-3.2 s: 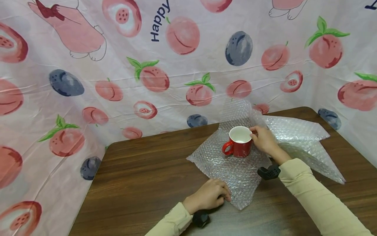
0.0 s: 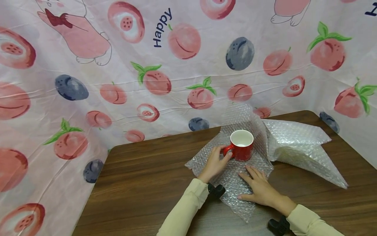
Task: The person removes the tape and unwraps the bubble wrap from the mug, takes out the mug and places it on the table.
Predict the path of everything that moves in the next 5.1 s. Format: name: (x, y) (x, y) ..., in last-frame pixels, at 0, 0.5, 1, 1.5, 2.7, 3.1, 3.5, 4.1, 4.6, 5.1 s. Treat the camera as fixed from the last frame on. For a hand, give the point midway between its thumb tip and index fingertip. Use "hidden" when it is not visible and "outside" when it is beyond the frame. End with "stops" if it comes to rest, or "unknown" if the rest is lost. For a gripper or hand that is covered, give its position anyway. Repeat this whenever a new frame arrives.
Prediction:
red mug with white inside: (242, 146) (241, 146) (241, 145) (241, 146) (189, 153) (166, 161) (162, 166) stops
left hand: (222, 149) (223, 149) (223, 148) (223, 148) (170, 157) (148, 164) (144, 171) (144, 173) (134, 168) (204, 146)
right hand: (231, 184) (231, 184) (231, 183) (231, 183) (231, 183) (231, 183) (231, 182) (231, 182) (230, 183) (243, 175)

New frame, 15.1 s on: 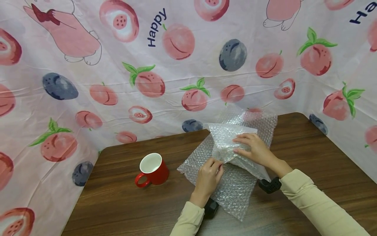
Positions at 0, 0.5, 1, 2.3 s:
left hand: (215, 164) (215, 162) (216, 156) (213, 162)

